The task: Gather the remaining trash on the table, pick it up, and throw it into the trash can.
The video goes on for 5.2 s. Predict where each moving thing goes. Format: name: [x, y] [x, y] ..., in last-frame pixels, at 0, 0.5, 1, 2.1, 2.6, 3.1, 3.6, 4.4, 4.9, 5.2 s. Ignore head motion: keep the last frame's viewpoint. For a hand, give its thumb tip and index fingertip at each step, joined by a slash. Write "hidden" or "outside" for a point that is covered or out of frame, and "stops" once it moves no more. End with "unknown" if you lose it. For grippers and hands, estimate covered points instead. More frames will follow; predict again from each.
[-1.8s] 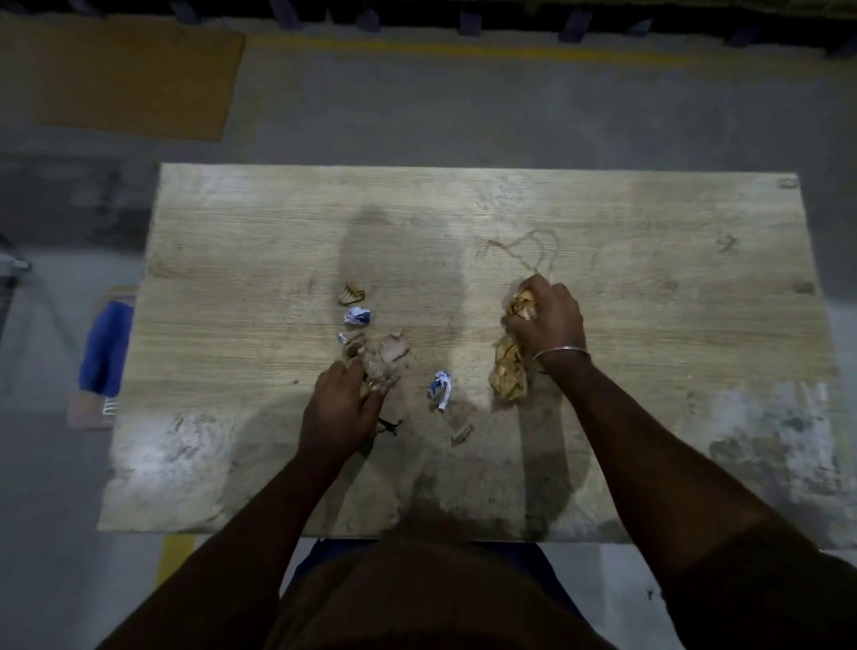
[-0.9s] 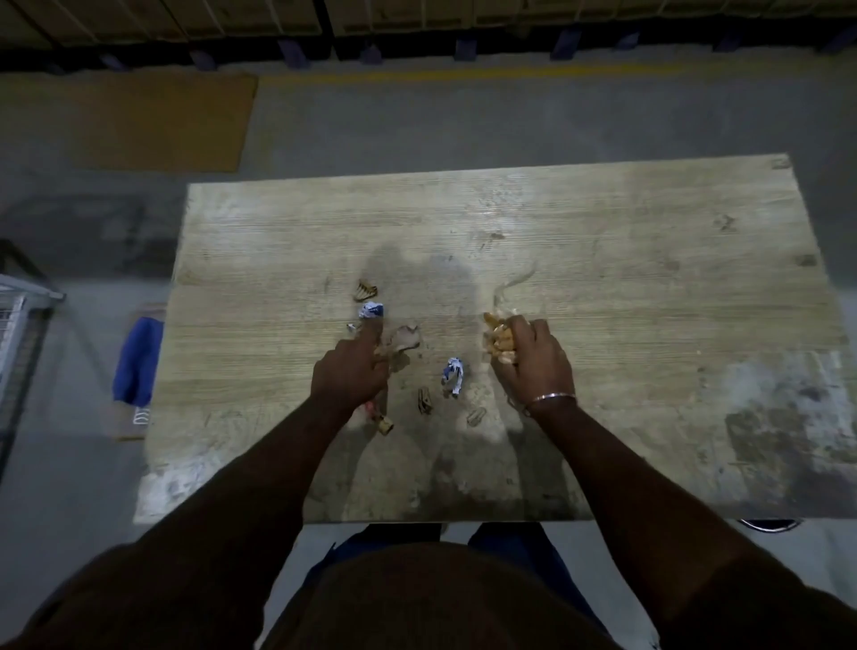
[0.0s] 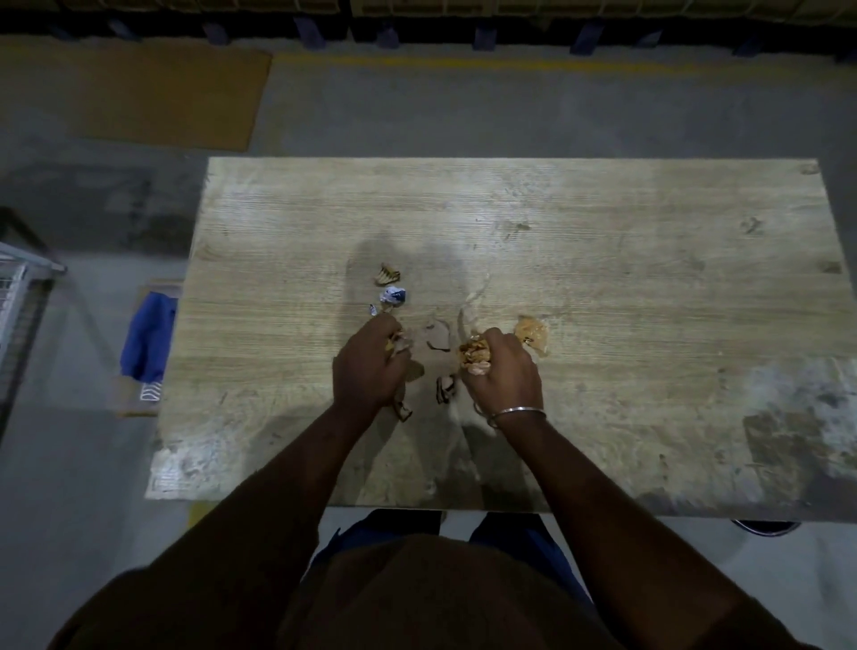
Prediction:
crumpled brown scraps with string: [475, 355] [445, 380] [515, 326] [487, 410] [492, 405] [497, 403] [413, 351] [520, 372] [511, 391] [549, 397]
bunch of paper scraps with blue-white wrapper: [398, 346] [399, 404] [405, 407] [429, 367] [392, 284] [402, 323] [332, 365] [384, 349] [375, 337] [338, 366]
left hand: [406, 354]/[400, 339] [405, 413]/[408, 380] [410, 414]/[396, 395] [433, 376]/[425, 342] [396, 287]/[382, 265] [394, 329]/[394, 308] [342, 363]/[343, 349] [387, 357]/[381, 351] [383, 340]/[371, 351] [349, 354]/[338, 358]
right hand: [463, 372]/[481, 350] [446, 406]/[450, 354] [500, 334]/[517, 313] [479, 422]/[485, 377] [476, 411]/[485, 376] [472, 397]/[487, 376] [395, 372]/[414, 326] [495, 383]/[503, 361] [487, 402]/[497, 384] [524, 400]/[533, 386]

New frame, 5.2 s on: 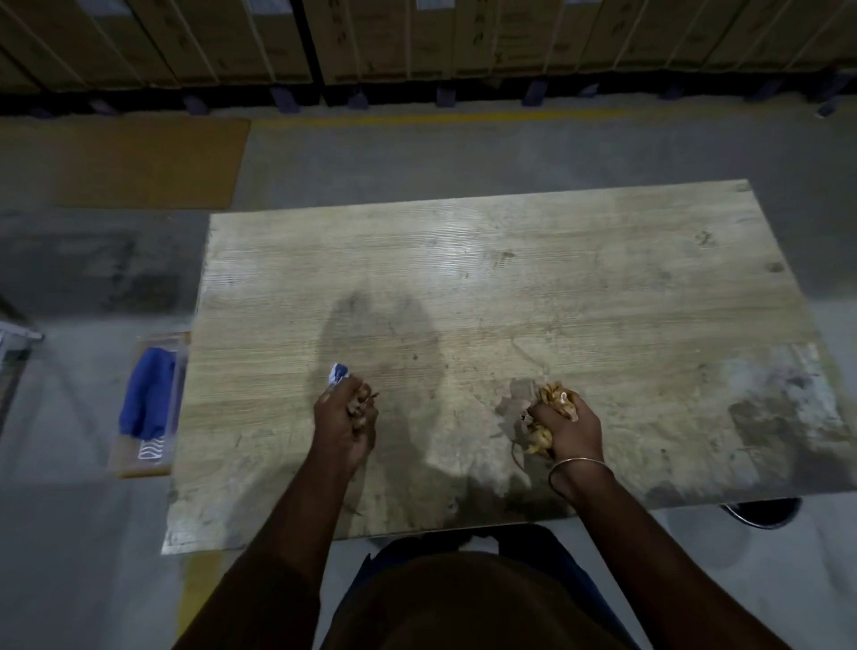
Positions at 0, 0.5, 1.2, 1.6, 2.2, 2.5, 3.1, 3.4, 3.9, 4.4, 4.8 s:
crumpled brown scraps with string: [549, 410] [604, 436] outside outside outside [822, 507] [779, 484] [769, 474] stops
bunch of paper scraps with blue-white wrapper: [352, 395] [491, 403] outside outside outside outside [799, 476] [801, 455] hidden hidden hidden
left hand: [362, 383]/[352, 387] [504, 392]/[500, 395] outside outside outside outside [810, 475]/[803, 480] [839, 462]/[774, 456] [731, 465]/[734, 466] [762, 477]/[762, 476] [833, 474]/[822, 466]
right hand: [531, 409]/[538, 394] [592, 432]/[597, 414] outside outside outside [853, 492]/[827, 498] [816, 467]/[807, 467] [823, 471]/[818, 465] [750, 432]/[745, 420] [776, 456]/[764, 453] [831, 487]/[819, 479]

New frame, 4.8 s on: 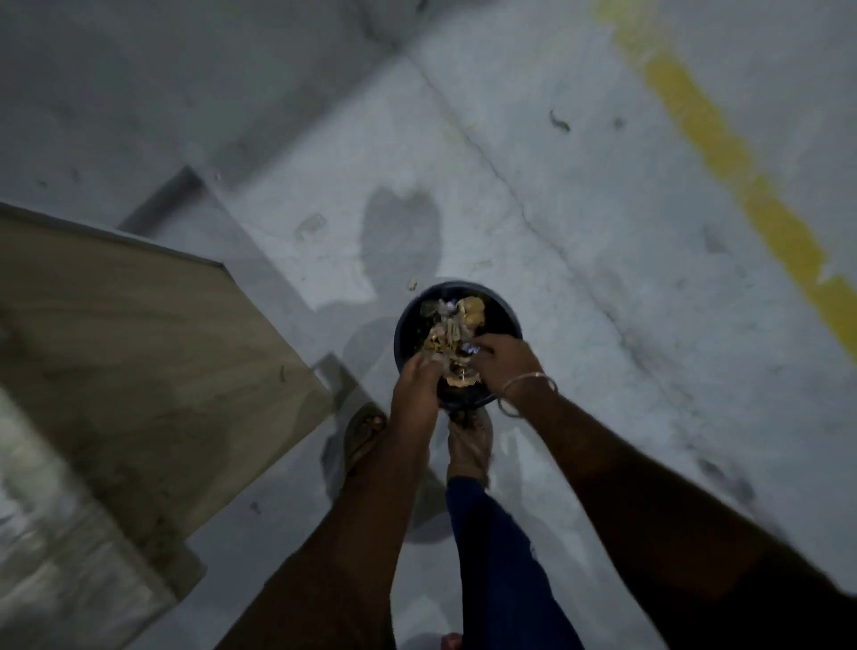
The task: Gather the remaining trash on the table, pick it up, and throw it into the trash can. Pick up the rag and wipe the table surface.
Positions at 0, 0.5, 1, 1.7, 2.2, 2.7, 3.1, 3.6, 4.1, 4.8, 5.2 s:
left hand: [438, 362]/[434, 351] [379, 479]/[398, 465] unknown
right hand: [474, 360]/[471, 346] [461, 431]/[462, 384] unknown

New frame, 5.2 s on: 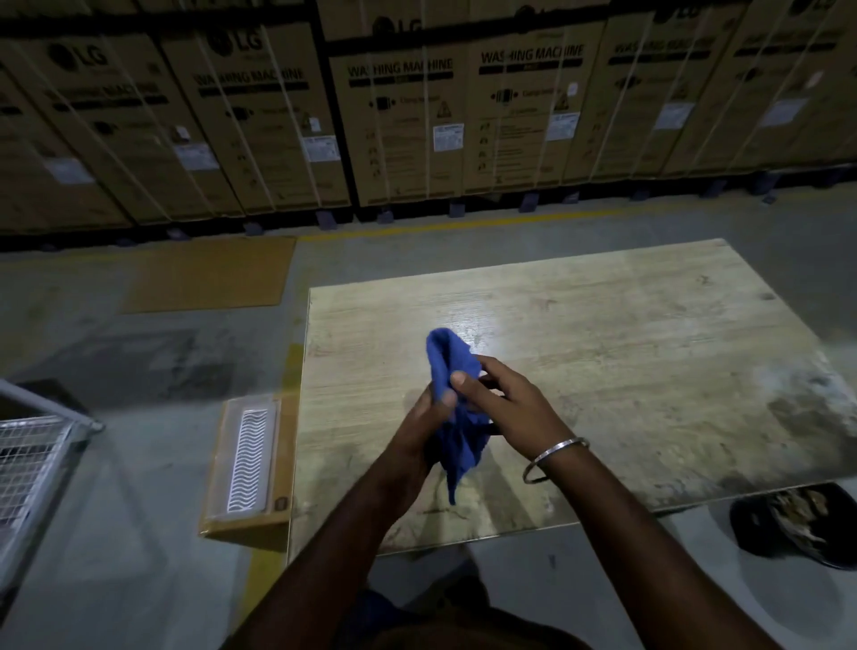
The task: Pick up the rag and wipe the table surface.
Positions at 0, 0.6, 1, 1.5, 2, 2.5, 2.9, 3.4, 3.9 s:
blue rag: [457, 402] [457, 464] [418, 418] [377, 411] [377, 402] [341, 303] [338, 304] [328, 404] [354, 496]
left hand: [461, 384]/[466, 372] [405, 445]/[413, 451] [358, 402]/[369, 397] [307, 460]/[310, 435] [259, 465]/[276, 482] [254, 469]/[277, 488] [281, 481]/[289, 487] [230, 497]/[262, 510] [226, 481]/[257, 493]
right hand: [458, 373]/[453, 364] [501, 433]/[485, 385] [458, 392]/[443, 388] [408, 440]/[402, 432] [348, 441]/[349, 407] [314, 327]/[317, 304] [311, 322]/[317, 299] [298, 442]/[305, 406] [325, 545]/[331, 499]

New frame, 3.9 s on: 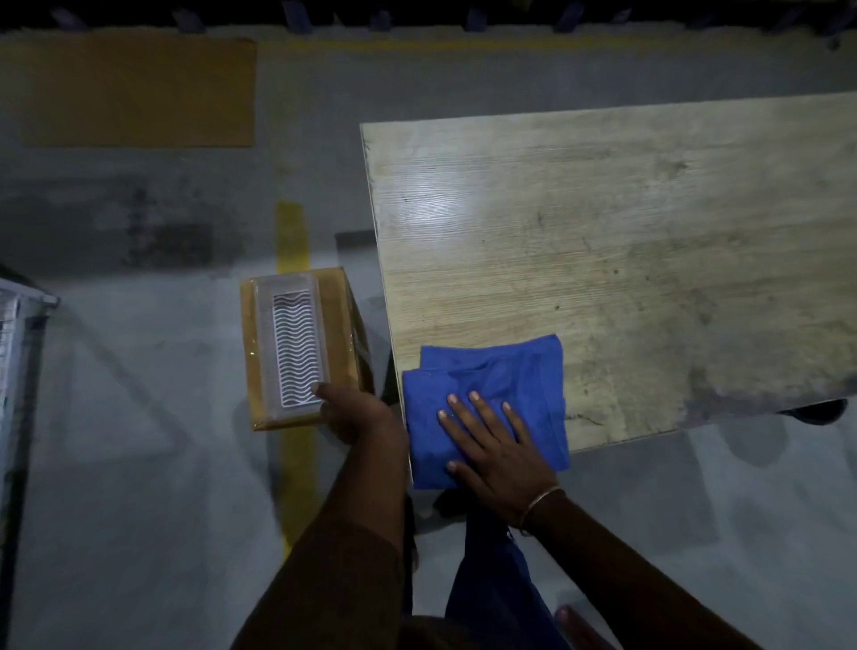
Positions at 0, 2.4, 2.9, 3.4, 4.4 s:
blue rag: [486, 409] [508, 165] [530, 205] [614, 404] [562, 132]
left hand: [312, 391]/[339, 398] [371, 380]/[353, 378] unknown
right hand: [454, 459]/[449, 409] [473, 189]/[471, 159] [495, 237]/[492, 202] [572, 452]/[575, 404] [537, 151]/[528, 122]

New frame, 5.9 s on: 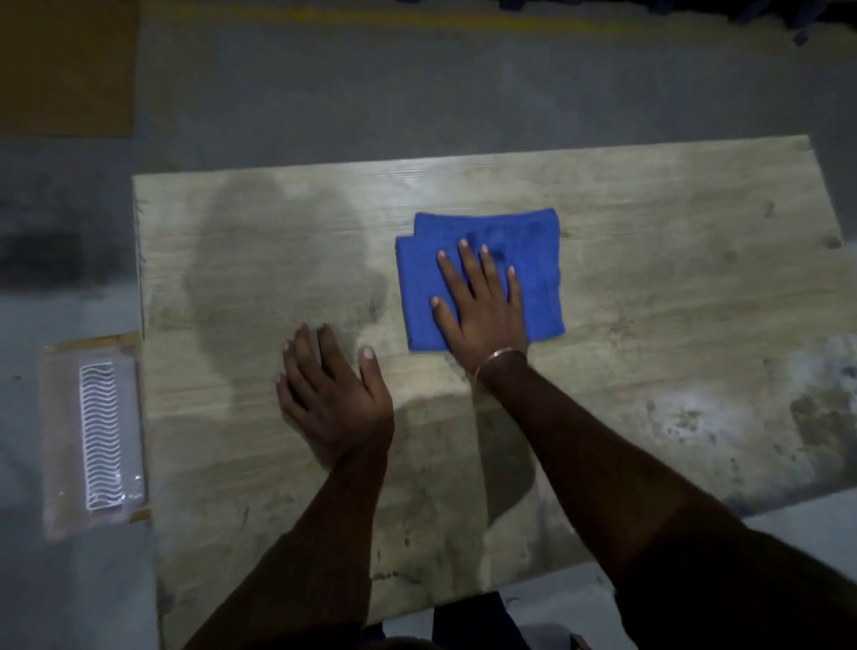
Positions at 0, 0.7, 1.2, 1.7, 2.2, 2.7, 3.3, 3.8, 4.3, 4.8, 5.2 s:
blue rag: [479, 280] [511, 352] [558, 523] [511, 246] [535, 268] [630, 520] [590, 260] [585, 200] [679, 499] [663, 360] [631, 183]
left hand: [358, 352]/[317, 334] [366, 357]/[322, 340] [389, 354]/[345, 334] [435, 342]/[384, 322] [438, 345]/[387, 325] [442, 345]/[392, 326] [506, 324]/[463, 301] [504, 327]/[464, 303] [509, 332]/[468, 310] [554, 318]/[515, 299] [552, 321]/[515, 300]
right hand: [440, 301]/[451, 255] [472, 376]/[480, 330] [521, 566]/[528, 516] [478, 262]/[476, 223] [500, 291]/[498, 251] [602, 567]/[603, 517] [559, 270]/[560, 232] [555, 216]/[554, 180] [651, 528]/[650, 480] [633, 375]/[632, 334] [606, 189]/[602, 156]

